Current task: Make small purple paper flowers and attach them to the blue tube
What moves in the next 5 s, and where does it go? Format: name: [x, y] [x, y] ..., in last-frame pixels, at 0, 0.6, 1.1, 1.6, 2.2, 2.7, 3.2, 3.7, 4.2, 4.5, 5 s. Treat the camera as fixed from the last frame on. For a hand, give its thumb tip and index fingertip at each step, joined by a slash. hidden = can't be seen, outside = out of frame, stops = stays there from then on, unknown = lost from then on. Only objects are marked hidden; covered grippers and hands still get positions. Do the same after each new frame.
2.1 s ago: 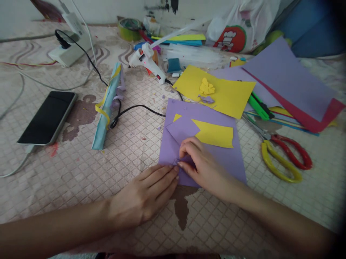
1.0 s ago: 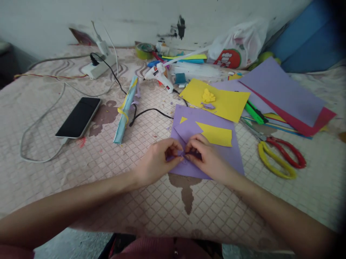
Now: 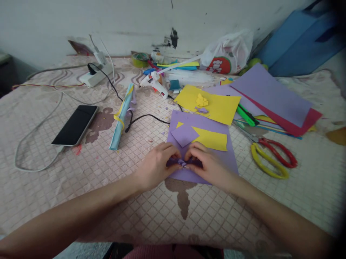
small folded purple paper: [182, 163] [185, 160] [182, 152] [185, 158] [183, 157] [181, 156] [180, 155] [177, 158] [176, 155] [175, 154] [179, 155]
left hand: [182, 165]/[181, 162] [187, 160]/[181, 163] [187, 160]/[181, 165] [187, 158]/[181, 169] [184, 154]/[179, 162] [181, 152]/[181, 157] [180, 151]/[182, 154] [180, 153]/[180, 157] [176, 149]/[178, 155] [175, 147]/[177, 153] [180, 151]/[184, 156]
right hand: [188, 165]/[187, 164] [186, 159]/[193, 166] [186, 154]/[190, 161] [182, 164]/[192, 167] [190, 160]/[183, 155] [188, 160]/[182, 155] [187, 159]/[181, 158] [184, 165]/[176, 166] [183, 162]/[176, 161] [183, 162]/[175, 162] [185, 153]/[184, 157]

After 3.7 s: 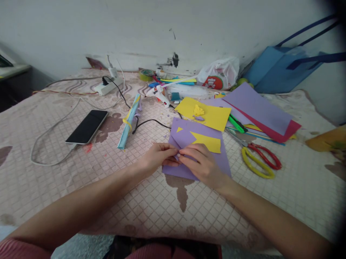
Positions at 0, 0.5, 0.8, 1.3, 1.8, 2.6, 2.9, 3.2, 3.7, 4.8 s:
small folded purple paper: [177, 155] [177, 154] [176, 152] [179, 154] [178, 152] [181, 149] [181, 148] [181, 150] [182, 147] [181, 150]
right hand: [184, 161]/[177, 162] [183, 159]/[177, 158] [183, 159]/[176, 159] [184, 151]/[183, 155] [183, 152]/[184, 156] [184, 153]/[184, 149] [184, 152]/[185, 149] [184, 153]/[185, 150] [185, 152]/[186, 149] [183, 155]/[186, 149]

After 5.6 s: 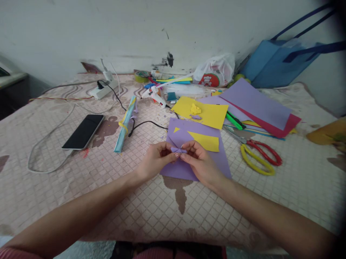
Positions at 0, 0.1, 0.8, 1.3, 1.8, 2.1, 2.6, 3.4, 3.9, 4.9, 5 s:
right hand: [181, 155]/[184, 149] [181, 155]/[184, 149] [183, 150]/[181, 149] [182, 153]/[183, 148] [183, 154]/[184, 148] [183, 154]/[184, 149] [183, 154]/[184, 151] [183, 153]/[183, 159] [182, 153]/[185, 161] [182, 153]/[181, 162] [180, 156]/[180, 163]

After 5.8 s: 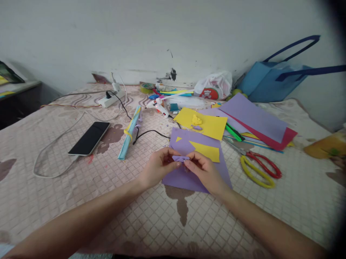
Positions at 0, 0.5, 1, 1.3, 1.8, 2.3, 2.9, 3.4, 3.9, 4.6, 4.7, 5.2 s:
small folded purple paper: [181, 158] [182, 160] [183, 163] [182, 165] [183, 164] [184, 167] [183, 162] [182, 164] [181, 164] [182, 166] stops
left hand: [183, 165]/[181, 158] [184, 166]/[183, 160] [184, 165]/[179, 168] [185, 165]/[180, 170] [184, 162]/[179, 168] [184, 164]/[180, 171] [184, 164]/[181, 169] [185, 166]/[181, 168] [182, 166]/[180, 171] [185, 169]/[181, 171] [186, 170]/[180, 173] [186, 171]/[180, 174]
right hand: [185, 161]/[186, 165] [185, 163]/[186, 164] [184, 165]/[185, 170] [183, 165]/[187, 171] [185, 161]/[185, 169] [184, 166]/[189, 174] [186, 165]/[187, 165] [186, 163]/[187, 160] [185, 167]/[182, 166] [187, 165]/[185, 166] [186, 165]/[185, 168] [186, 167]/[188, 172]

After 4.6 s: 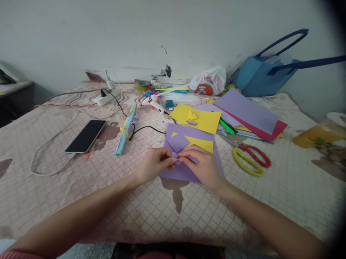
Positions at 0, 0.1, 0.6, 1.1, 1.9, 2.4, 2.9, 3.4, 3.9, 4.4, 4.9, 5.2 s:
left hand: [179, 160]/[175, 163] [179, 161]/[174, 164] [180, 163]/[174, 166] [179, 156]/[176, 158] [176, 157]/[175, 151] [175, 158]/[175, 153] [178, 160]/[174, 162] [176, 160]/[176, 158] [175, 159]/[178, 156] [175, 154]/[178, 157] [176, 156]/[178, 154] [177, 159]/[177, 152]

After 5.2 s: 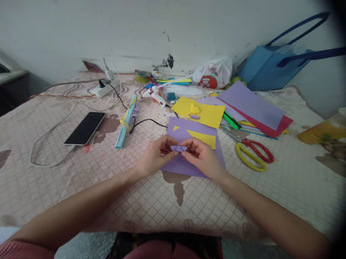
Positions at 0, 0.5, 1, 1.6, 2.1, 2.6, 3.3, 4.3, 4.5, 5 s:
small folded purple paper: [178, 148] [177, 150] [176, 154] [177, 156] [176, 155] [175, 153] [176, 150] [178, 148] [174, 148] [175, 153]
left hand: [179, 153]/[179, 146] [178, 154]/[177, 149] [178, 152]/[179, 155] [178, 155]/[179, 155] [178, 155]/[181, 159] [179, 160]/[179, 156] [179, 154]/[180, 152] [179, 150]/[176, 153] [177, 151]/[174, 154] [174, 156]/[174, 159]
right hand: [182, 153]/[181, 147] [183, 154]/[182, 150] [181, 155]/[181, 158] [181, 154]/[181, 158] [180, 153]/[183, 158] [179, 151]/[182, 155] [179, 150]/[182, 156] [180, 150]/[179, 149] [182, 151]/[177, 150] [179, 155]/[179, 159]

